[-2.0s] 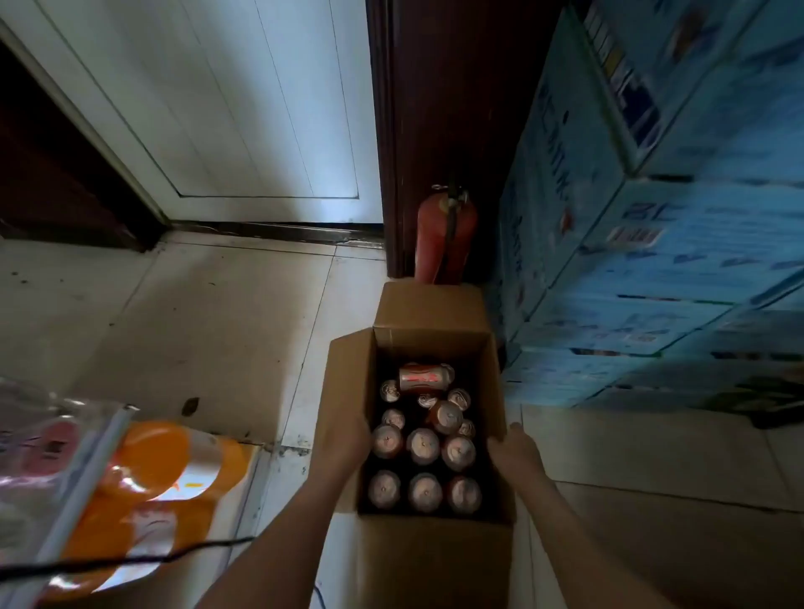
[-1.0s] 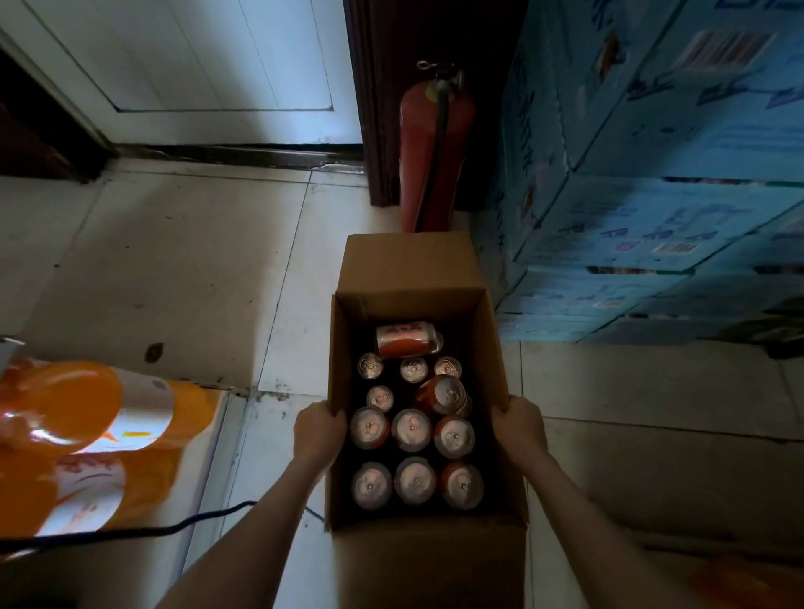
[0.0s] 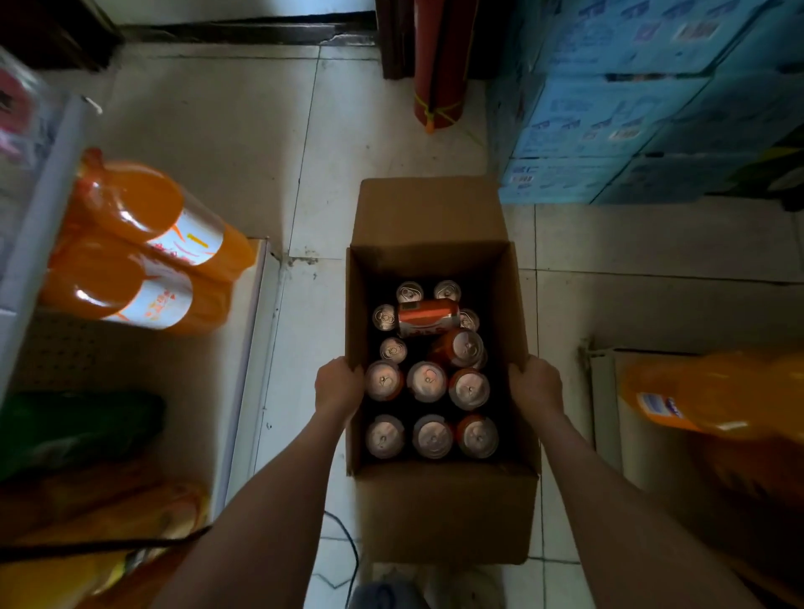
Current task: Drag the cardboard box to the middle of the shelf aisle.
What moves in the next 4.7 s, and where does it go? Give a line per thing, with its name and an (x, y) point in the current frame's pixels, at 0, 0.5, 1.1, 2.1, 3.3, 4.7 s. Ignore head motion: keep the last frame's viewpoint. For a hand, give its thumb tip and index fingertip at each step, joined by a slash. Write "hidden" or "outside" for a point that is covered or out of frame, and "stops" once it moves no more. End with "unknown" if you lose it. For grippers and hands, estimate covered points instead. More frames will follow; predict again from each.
open cardboard box: (438, 364) (430, 494) outside outside outside outside
left hand: (354, 365)/(350, 373) (341, 479)/(339, 483) outside outside outside outside
right hand: (514, 364)/(516, 369) (515, 490)/(522, 490) outside outside outside outside

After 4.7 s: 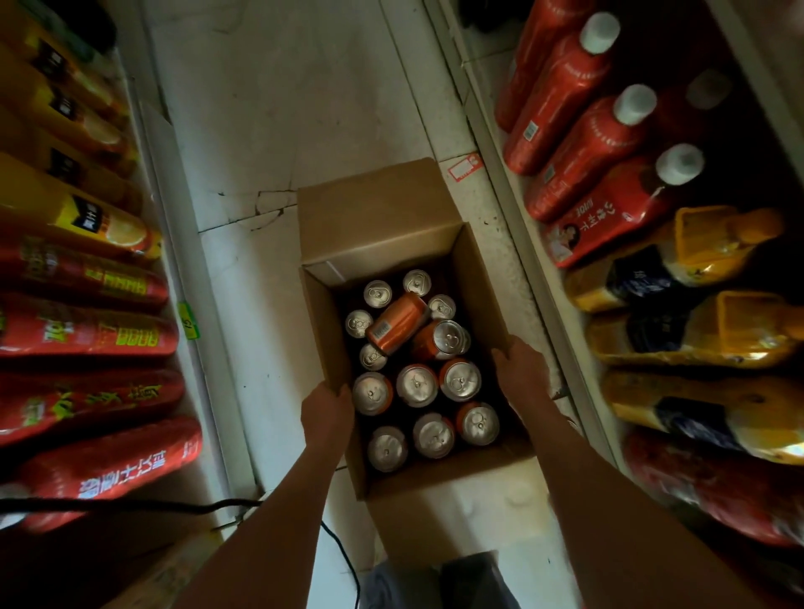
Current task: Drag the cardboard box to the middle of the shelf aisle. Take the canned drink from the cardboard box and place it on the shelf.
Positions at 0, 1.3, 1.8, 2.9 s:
orange and white drink can: (440, 340) (507, 250) hidden hidden
left hand: (341, 383)/(331, 391) (538, 291)/(475, 204) unknown
right hand: (497, 347)/(504, 341) (473, 245)/(517, 219) unknown

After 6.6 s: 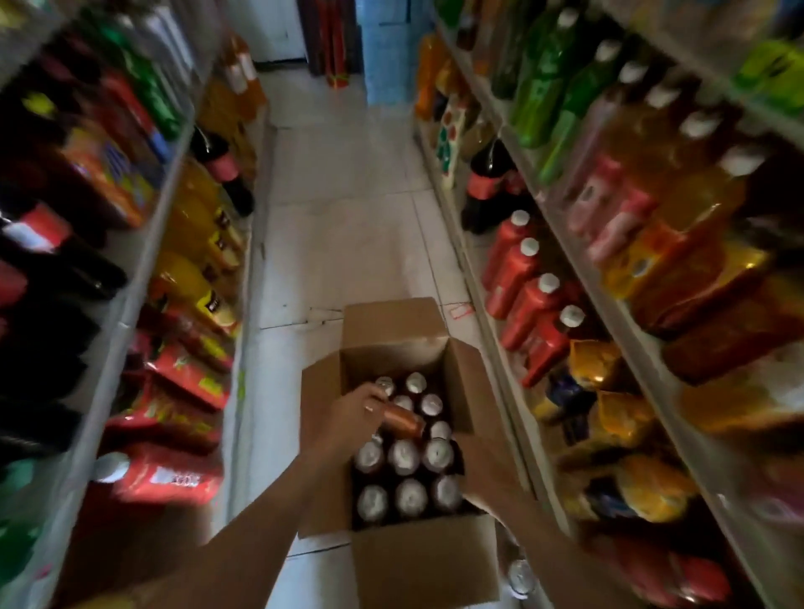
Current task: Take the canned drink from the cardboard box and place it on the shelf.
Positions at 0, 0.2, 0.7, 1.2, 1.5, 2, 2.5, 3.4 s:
orange and white drink can: (403, 456) (406, 454) (404, 459) (399, 455) (404, 428) (453, 267) hidden hidden
orange and white drink can: (438, 455) (433, 454) (438, 445) (437, 434) (455, 426) (624, 351) hidden hidden
left hand: (385, 404)/(393, 405) (420, 453)/(424, 427) (415, 477)/(414, 438) (419, 463)/(407, 430) (422, 447)/(408, 412) (483, 277)/(421, 214) unknown
right hand: (449, 471)/(447, 435) (431, 470)/(425, 429) (426, 461)/(435, 427) (430, 449)/(444, 412) (443, 434)/(467, 402) (631, 341)/(697, 282) unknown

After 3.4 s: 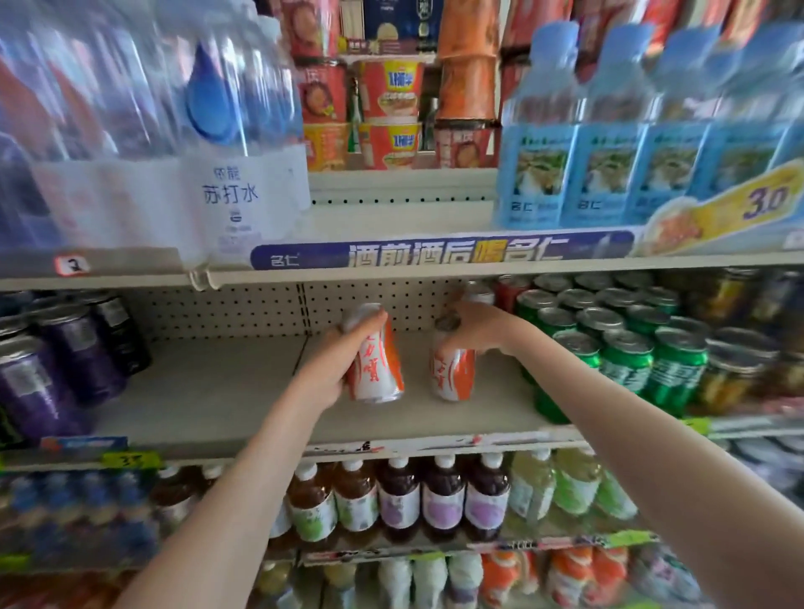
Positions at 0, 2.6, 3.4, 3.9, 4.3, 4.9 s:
orange and white drink can: (475, 305) hidden hidden (487, 292) stops
orange and white drink can: (372, 354) (427, 362) (427, 362) (428, 365) (428, 360) (475, 361)
orange and white drink can: (454, 359) (467, 352) (465, 349) (483, 337) (478, 328) (482, 320)

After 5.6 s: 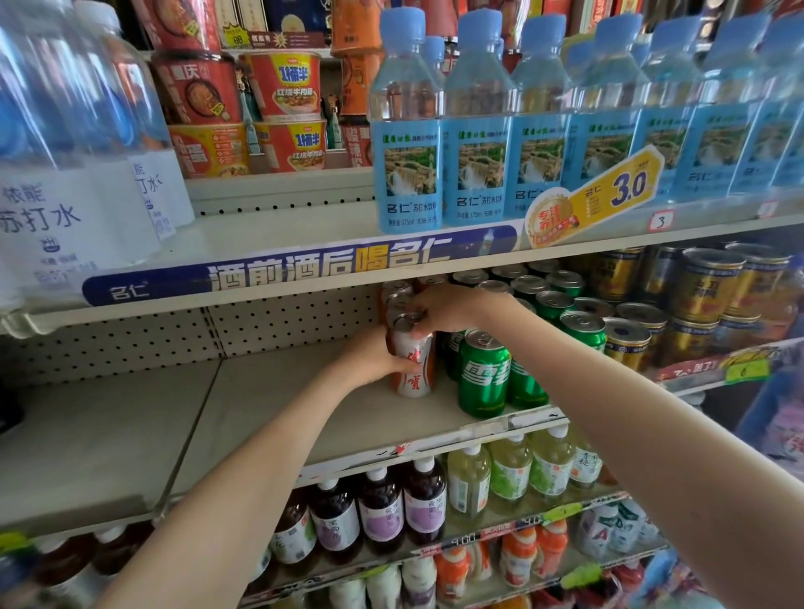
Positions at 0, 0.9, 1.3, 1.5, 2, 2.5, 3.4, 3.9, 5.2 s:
left hand: (423, 372)/(419, 342) (383, 345)/(387, 318) (400, 314)/(406, 316) (400, 309)/(402, 315) (396, 319)/(399, 307) (393, 349)/(399, 339) outside outside outside
right hand: (409, 335)/(411, 319) (407, 307)/(411, 306) (418, 308)/(417, 314) (415, 305)/(417, 310) (396, 342)/(404, 312) (406, 355)/(407, 313) outside outside outside

